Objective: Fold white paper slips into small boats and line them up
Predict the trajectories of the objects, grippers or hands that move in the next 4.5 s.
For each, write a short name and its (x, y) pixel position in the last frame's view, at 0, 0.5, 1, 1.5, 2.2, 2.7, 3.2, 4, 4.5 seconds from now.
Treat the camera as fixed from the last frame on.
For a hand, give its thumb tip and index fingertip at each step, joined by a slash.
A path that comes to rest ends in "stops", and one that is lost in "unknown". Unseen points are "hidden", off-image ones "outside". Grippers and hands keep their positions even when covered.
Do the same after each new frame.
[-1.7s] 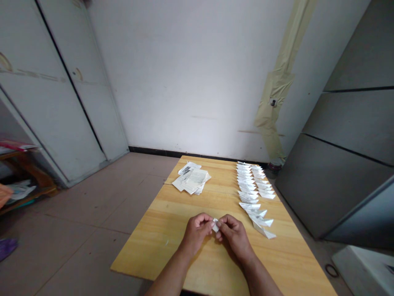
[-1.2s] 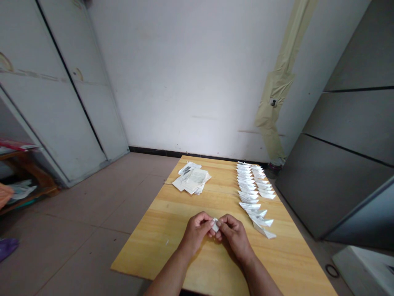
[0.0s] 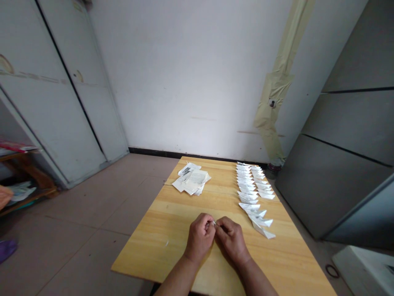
left hand: (210, 225)/(214, 226) (209, 225)/(213, 227) (209, 224)/(212, 225) (212, 226)/(215, 228) (213, 222)/(214, 227) (215, 221)/(214, 228) (220, 227)/(217, 230) (214, 223)/(215, 225) (216, 223)/(216, 227)
right hand: (215, 225)/(216, 233) (215, 224)/(216, 233) (213, 224)/(215, 231) (217, 226)/(217, 231) (216, 223)/(219, 229) (215, 222)/(219, 227) (218, 220)/(220, 225) (214, 225)/(218, 231) (215, 224)/(219, 231)

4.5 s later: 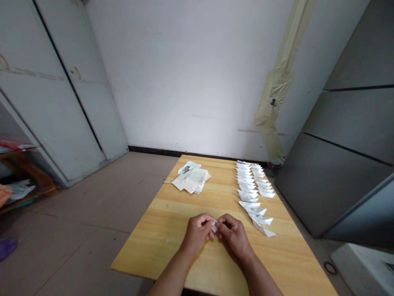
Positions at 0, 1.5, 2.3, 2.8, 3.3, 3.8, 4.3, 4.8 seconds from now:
folded white paper boat: (215, 225) (214, 216) (212, 218) (211, 219) (212, 219) (216, 217) (217, 219) (216, 220)
left hand: (216, 221)/(216, 225) (207, 211)/(206, 215) (214, 221)/(209, 208) (213, 220)/(209, 209) (213, 222)/(209, 208) (215, 221)/(213, 222) (215, 223)/(210, 226) (215, 221)/(211, 226)
right hand: (215, 222)/(219, 229) (223, 213)/(225, 217) (221, 214)/(224, 219) (221, 216)/(222, 220) (214, 221)/(217, 228) (220, 219)/(221, 225) (216, 222)/(217, 226) (216, 223)/(217, 226)

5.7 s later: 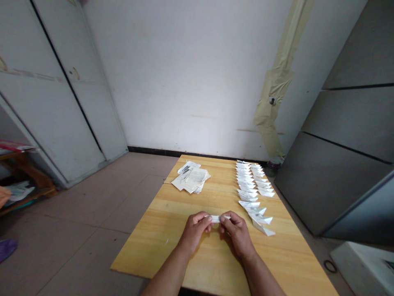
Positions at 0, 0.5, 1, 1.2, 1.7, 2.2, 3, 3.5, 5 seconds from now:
folded white paper boat: (215, 219) (216, 217) (216, 217) (216, 218) (215, 215) (213, 216) (268, 196) (266, 196) (269, 198)
left hand: (212, 216)/(212, 227) (212, 215)/(214, 220) (211, 213)/(214, 214) (213, 215)/(215, 214) (210, 211)/(213, 210) (209, 210)/(213, 213) (209, 211)/(213, 212) (211, 212)/(214, 213) (197, 186)/(198, 184)
right hand: (221, 217)/(222, 223) (220, 217)/(220, 220) (220, 218)/(218, 214) (222, 215)/(219, 214) (223, 222)/(220, 212) (224, 220)/(216, 214) (269, 198)/(266, 197) (272, 199)/(269, 200) (214, 212)/(215, 219)

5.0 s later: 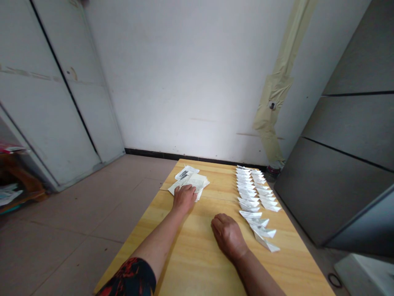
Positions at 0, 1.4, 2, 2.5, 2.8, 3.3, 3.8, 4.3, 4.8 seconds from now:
printed white paper slip: (195, 183) (193, 185) (191, 192) (206, 226) (209, 229) (208, 224) stops
left hand: (195, 193)/(196, 191) (187, 196)/(189, 198) (192, 200)/(195, 203) (205, 244)/(211, 246) (201, 241)/(205, 245) (197, 228)/(203, 210) (197, 234)/(208, 222) (204, 235)/(206, 230) (205, 236)/(206, 228)
right hand: (213, 224)/(214, 232) (214, 226)/(214, 231) (216, 223)/(213, 227) (220, 243)/(215, 250) (221, 238)/(220, 248) (219, 222)/(218, 213) (218, 224)/(215, 228) stops

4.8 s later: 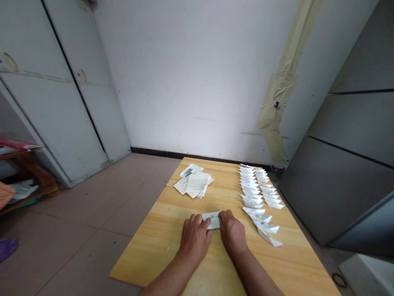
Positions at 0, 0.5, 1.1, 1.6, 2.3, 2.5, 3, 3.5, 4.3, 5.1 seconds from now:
right hand: (222, 217)/(220, 221) (222, 217)/(221, 221) (221, 216)/(220, 221) (222, 216)/(221, 221) (221, 216)/(220, 221) (221, 215)/(220, 221) (224, 214)/(220, 216) (230, 224)/(223, 224) (229, 224)/(222, 213) (224, 223)/(218, 224)

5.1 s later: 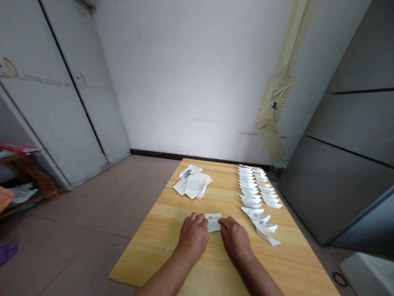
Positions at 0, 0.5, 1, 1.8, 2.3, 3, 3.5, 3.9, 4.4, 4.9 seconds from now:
left hand: (205, 227)/(208, 228) (205, 227)/(207, 228) (205, 227)/(208, 226) (206, 228)/(210, 223) (207, 228)/(210, 224) (202, 228)/(208, 227) (214, 246)/(215, 238) (209, 247)/(211, 238) stops
right hand: (223, 223)/(217, 225) (223, 223)/(217, 224) (223, 223)/(217, 222) (225, 224)/(220, 226) (213, 236)/(210, 237) (220, 233)/(219, 240) (221, 235)/(219, 241) (225, 233)/(223, 241) (213, 238)/(211, 241) (216, 238)/(213, 241)

